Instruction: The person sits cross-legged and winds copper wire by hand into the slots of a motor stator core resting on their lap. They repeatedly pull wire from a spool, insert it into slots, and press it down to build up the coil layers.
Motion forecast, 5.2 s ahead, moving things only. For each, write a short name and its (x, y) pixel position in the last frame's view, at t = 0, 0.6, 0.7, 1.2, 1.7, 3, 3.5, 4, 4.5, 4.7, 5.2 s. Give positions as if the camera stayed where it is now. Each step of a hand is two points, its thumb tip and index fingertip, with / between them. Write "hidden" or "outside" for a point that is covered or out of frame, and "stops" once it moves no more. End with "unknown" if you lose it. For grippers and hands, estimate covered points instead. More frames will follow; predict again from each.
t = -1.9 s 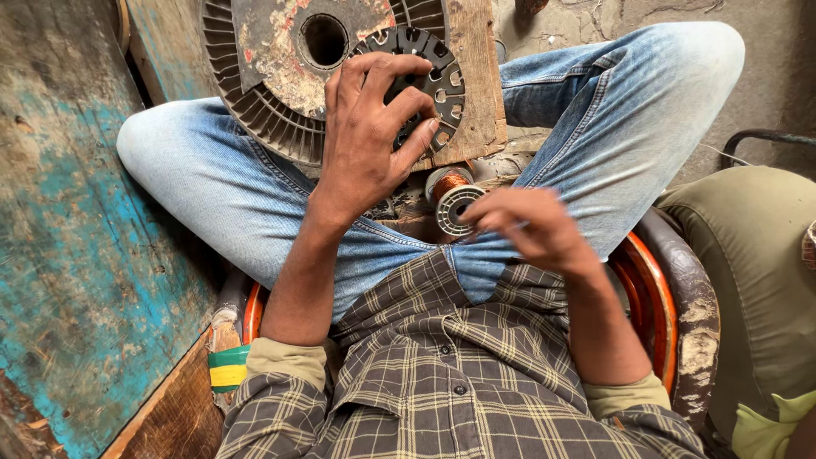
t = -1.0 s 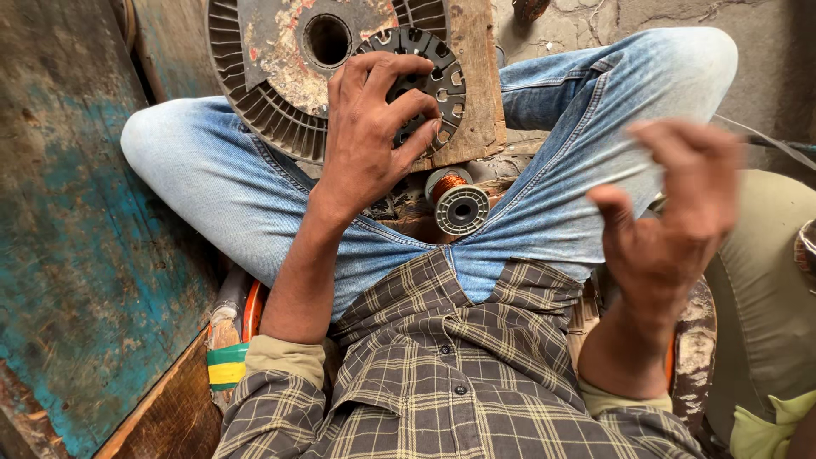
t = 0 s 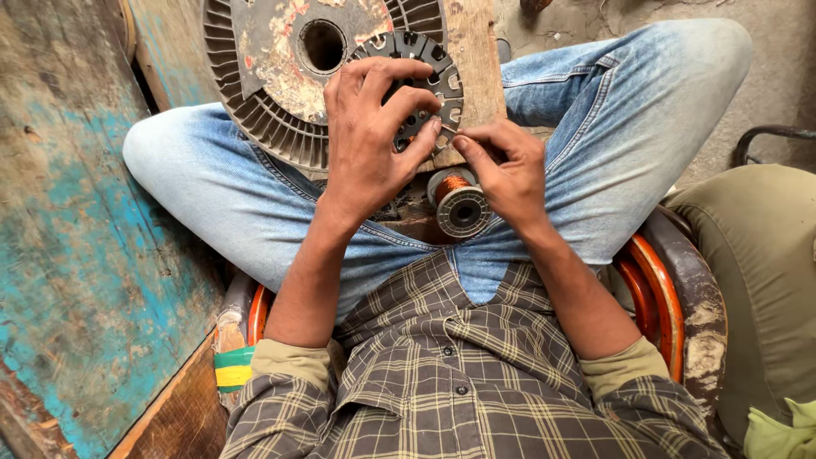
copper wire strand: (450, 130) (449, 131) (451, 133) (427, 145) (431, 153) (451, 136) (434, 147) (431, 153) (423, 145) (427, 103) (459, 124)
left hand: (433, 124)/(427, 111) (434, 121)/(423, 107) (436, 119)/(425, 106) (423, 108)/(414, 102) (426, 111)/(415, 104) (433, 120)/(420, 113) (433, 122)/(419, 113) (431, 117)/(417, 110) (418, 123)/(416, 110) (418, 121)/(418, 102) (434, 126)/(423, 118)
right hand: (459, 143)/(459, 138) (458, 139)/(456, 133) (455, 137)/(458, 135) (424, 149)/(426, 149) (435, 171)/(438, 173) (459, 142)/(463, 134) (427, 131)/(426, 146) (436, 168)/(434, 166) (429, 163)/(434, 155) (422, 103)/(429, 100) (470, 127)/(474, 125)

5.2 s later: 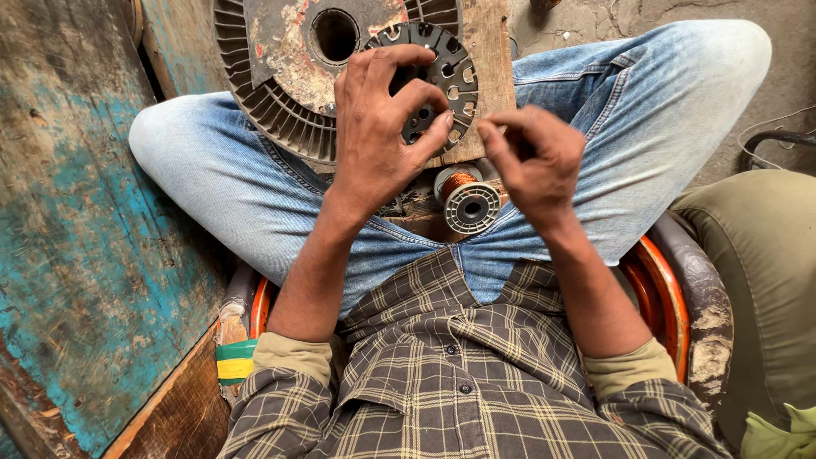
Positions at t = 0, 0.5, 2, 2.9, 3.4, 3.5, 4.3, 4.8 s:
copper wire strand: (472, 120) (461, 122) (464, 96) (442, 147) (446, 145) (438, 138) (469, 126) (443, 149)
right hand: (483, 123)/(487, 121) (465, 129)/(465, 126) (472, 95)/(476, 89) (438, 149)/(435, 147) (456, 159)/(455, 148) (446, 140)/(445, 132) (484, 133)/(483, 126) (438, 135)/(434, 143)

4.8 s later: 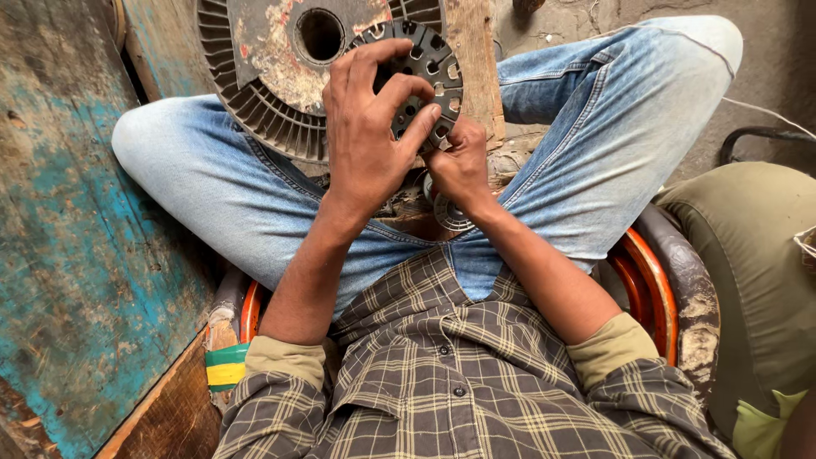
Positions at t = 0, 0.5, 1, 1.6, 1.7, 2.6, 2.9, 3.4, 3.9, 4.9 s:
black slotted stator core: (403, 87) (404, 84) (403, 82) (405, 83) (408, 80) (399, 103) stops
copper wire strand: (431, 144) (432, 147) (431, 140) (446, 85) (450, 83) (435, 117) (436, 117) (437, 120) (449, 125) (436, 149)
left hand: (439, 112)/(424, 100) (439, 111)/(425, 100) (440, 111)/(422, 98) (455, 137)/(422, 38) (453, 144)/(414, 29) (418, 133)/(413, 119) (419, 145)/(416, 136) (425, 134)/(413, 125) (428, 132)/(420, 126) (424, 121)/(420, 109)
right hand: (425, 131)/(421, 138) (443, 158)/(442, 148) (440, 151)/(440, 147) (452, 84)/(452, 75) (459, 86)/(458, 80) (443, 120)/(445, 113) (441, 121)/(446, 115) (445, 121)/(452, 113) (460, 127)/(463, 125) (424, 137)/(420, 143)

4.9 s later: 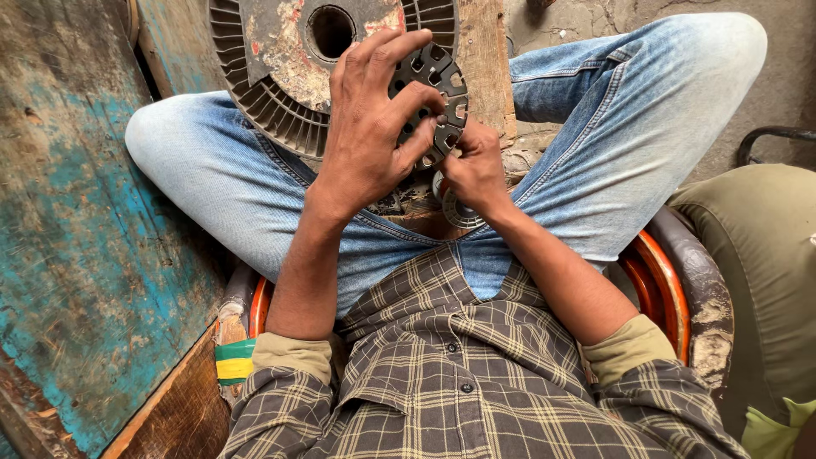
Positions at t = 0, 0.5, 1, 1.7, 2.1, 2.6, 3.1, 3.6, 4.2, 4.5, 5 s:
small spool of copper wire: (460, 201) (460, 201) (460, 201) (460, 201) (460, 201) (460, 201) (461, 191) (463, 178) stops
copper wire strand: (446, 150) (440, 152) (439, 154) (437, 112) (464, 132) (439, 230) (495, 196) (438, 157) (484, 161) (587, 148) (681, 159)
left hand: (434, 122)/(430, 111) (433, 115)/(421, 95) (417, 96)/(408, 82) (438, 133)/(426, 105) (439, 122)/(424, 116) stops
right hand: (434, 138)/(430, 144) (444, 166)/(439, 160) (449, 163)/(449, 160) (440, 110)/(446, 106) (470, 150)/(475, 130) (449, 246)/(439, 232) (503, 220)/(496, 181) (515, 337)/(492, 297) (505, 169)/(509, 148) (629, 144)/(617, 130) (686, 185)/(698, 164)

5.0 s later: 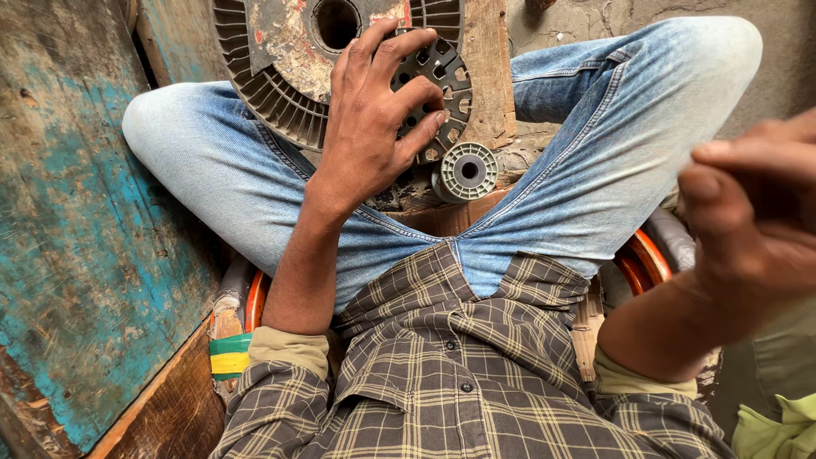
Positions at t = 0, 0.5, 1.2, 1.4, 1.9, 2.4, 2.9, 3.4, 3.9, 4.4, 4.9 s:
copper wire strand: (682, 158) (492, 135) (470, 126) (464, 125) (453, 138) (444, 152) (437, 133) (455, 106) (470, 109) (475, 128) (441, 153)
right hand: (688, 183)/(699, 164) (485, 168)/(505, 132) (480, 134)/(475, 126) (476, 132)/(473, 125) (450, 132)/(440, 120) (448, 165)/(446, 158) (445, 132)/(446, 130) (461, 109)/(461, 104) (477, 110)/(486, 104) (483, 137)/(485, 130) (439, 157)/(430, 148)

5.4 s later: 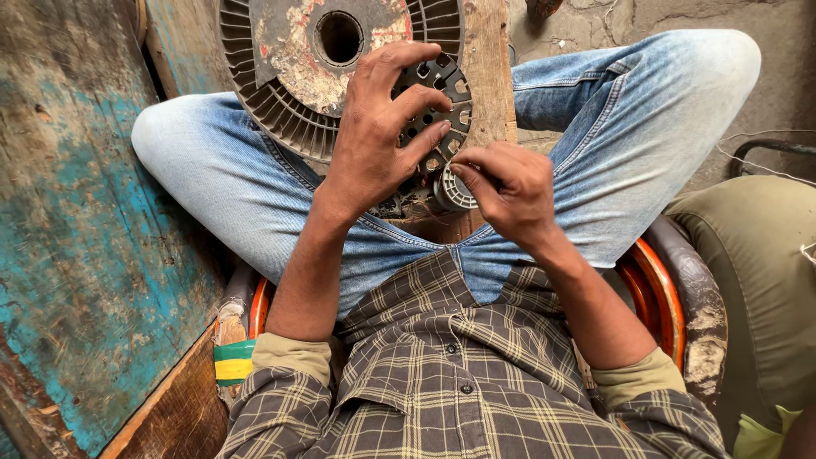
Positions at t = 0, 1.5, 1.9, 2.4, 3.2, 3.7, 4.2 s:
copper wire strand: (446, 162) (455, 118) (451, 111) (450, 108) (461, 133) (444, 159) (435, 129)
left hand: (451, 131)/(443, 110) (449, 136)/(432, 138) (442, 156)/(432, 141) (450, 131)/(435, 114) (443, 133)/(441, 123) (446, 127)/(442, 113) (439, 130)/(443, 108)
right hand: (453, 167)/(455, 161) (463, 116)/(475, 114) (456, 113)/(469, 109) (450, 112)/(466, 109) (463, 135)/(465, 130) (448, 173)/(448, 166) (438, 127)/(439, 122)

